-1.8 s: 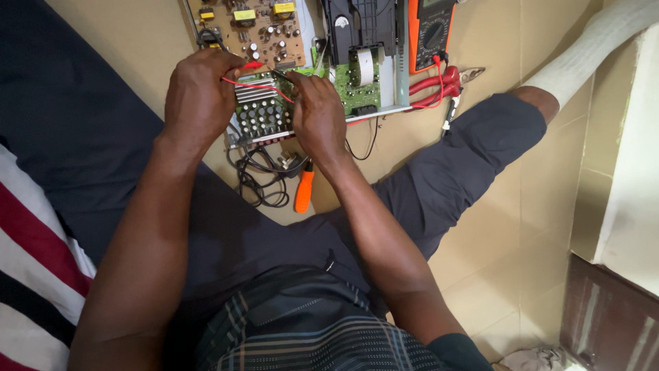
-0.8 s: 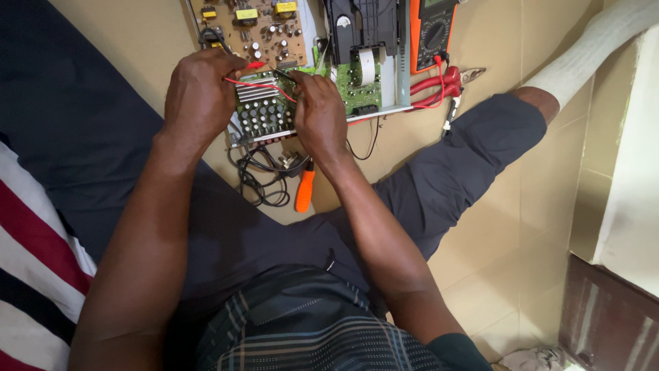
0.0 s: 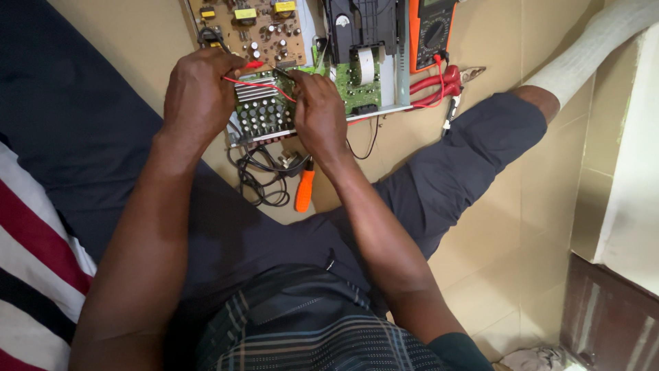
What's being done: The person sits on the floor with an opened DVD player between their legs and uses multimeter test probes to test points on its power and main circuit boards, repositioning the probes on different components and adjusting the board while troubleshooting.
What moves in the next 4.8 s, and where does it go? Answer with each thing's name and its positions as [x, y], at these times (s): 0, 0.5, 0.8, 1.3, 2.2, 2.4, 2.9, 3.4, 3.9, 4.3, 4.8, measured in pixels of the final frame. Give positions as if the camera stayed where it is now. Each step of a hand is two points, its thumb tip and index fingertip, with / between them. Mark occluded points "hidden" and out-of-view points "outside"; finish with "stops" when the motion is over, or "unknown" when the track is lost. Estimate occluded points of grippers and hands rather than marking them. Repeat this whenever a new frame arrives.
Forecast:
red multimeter test probe: [249, 65] [249, 63] [251, 64] [245, 60] [220, 54] [221, 53] [225, 56] [227, 54] [228, 53] [231, 54] [239, 52]
black multimeter test probe: [287, 75] [288, 74] [289, 74] [287, 72] [452, 91] [455, 78] [424, 43] hidden hidden hidden [342, 96]
left hand: [227, 72]/[243, 60] [227, 71]/[244, 58] [229, 70]/[244, 59] [218, 69]/[236, 60] [202, 60]/[206, 55] [203, 59]/[206, 54] [206, 61]/[210, 57] [211, 59]/[214, 52] [212, 58]/[215, 53] [215, 59]/[217, 52] [226, 56]/[229, 48]
right hand: [304, 92]/[292, 73] [304, 91]/[293, 73] [305, 92]/[294, 73] [298, 87]/[289, 68] [441, 80]/[444, 79] [444, 65]/[444, 65] [415, 25]/[421, 37] [415, 16]/[415, 35] [417, 15]/[416, 26] [421, 28]/[427, 36] [336, 100]/[334, 81]

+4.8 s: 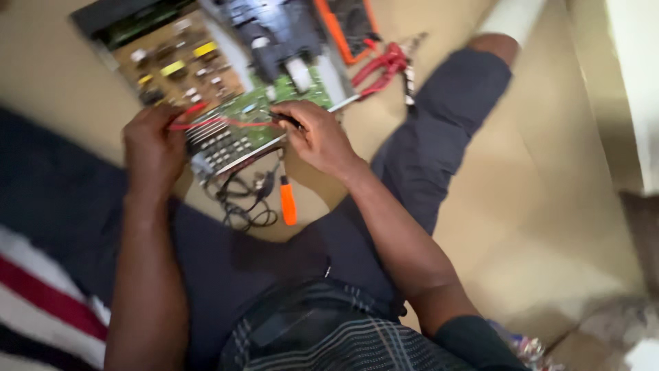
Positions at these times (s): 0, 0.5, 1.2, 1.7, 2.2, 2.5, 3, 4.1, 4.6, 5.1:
black multimeter test probe: [288, 120] [247, 102] [239, 106] stops
left hand: [178, 119]/[180, 111] [186, 116]/[190, 112] stops
right hand: [284, 125]/[275, 109] [257, 110]/[244, 99] [249, 116]/[237, 107] [247, 113]/[237, 109] [251, 112]/[236, 107] [251, 111]/[236, 106] stops

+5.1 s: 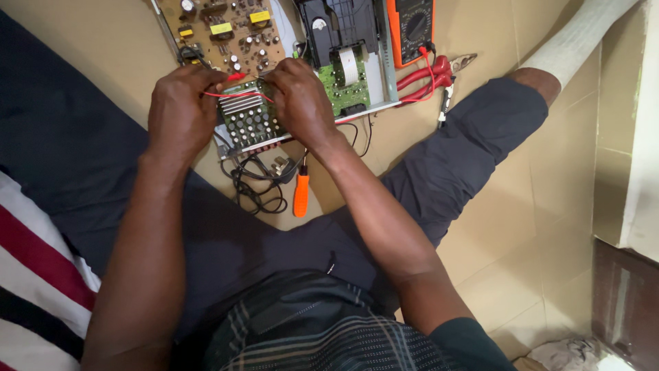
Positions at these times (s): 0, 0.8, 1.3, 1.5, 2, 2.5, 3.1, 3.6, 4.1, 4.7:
black multimeter test probe: [266, 79] [266, 79] [280, 77] [283, 85] [281, 83] [278, 82] stops
right hand: [278, 85]/[265, 78] [276, 83]/[266, 79] [291, 90]/[280, 74] [285, 91]/[283, 77] [279, 86]/[282, 80] stops

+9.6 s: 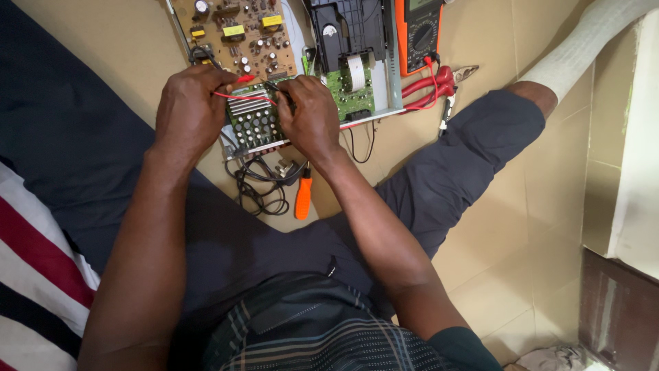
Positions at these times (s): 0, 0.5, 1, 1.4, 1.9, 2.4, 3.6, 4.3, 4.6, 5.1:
black multimeter test probe: [280, 91] [280, 90] [280, 89] [279, 88] [280, 89] [280, 88] [282, 88] [284, 90] [292, 93] [300, 94]
left hand: [222, 89]/[234, 77] [221, 87]/[233, 77] [221, 87]/[233, 77] [222, 86]/[234, 74] [222, 88]/[233, 77] [222, 87]/[234, 75] [227, 82]/[235, 74] [223, 85]/[235, 74] [227, 83]/[235, 74] [237, 75]/[240, 63]
right hand: [279, 95]/[281, 89] [280, 94]/[282, 88] [280, 95]/[281, 87] [280, 94]/[282, 88] [281, 95]/[282, 87] [281, 93]/[281, 86] [283, 92]/[283, 85] [283, 92]/[285, 88] [287, 95]/[288, 84] [293, 95]/[295, 87]

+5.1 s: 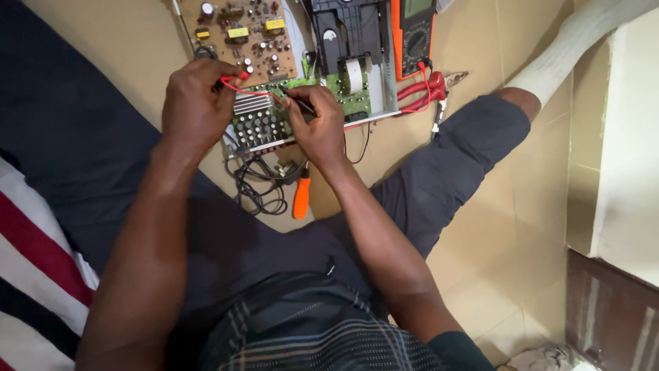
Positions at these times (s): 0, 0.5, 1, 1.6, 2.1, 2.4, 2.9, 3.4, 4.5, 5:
black multimeter test probe: [297, 100] [291, 98] [287, 97] [286, 95] [285, 95] [280, 96] stops
right hand: [290, 101]/[292, 94] [286, 98]/[284, 90] [284, 99]/[282, 90] [283, 96]/[281, 86] [282, 96]/[279, 86] [279, 98]/[276, 88] stops

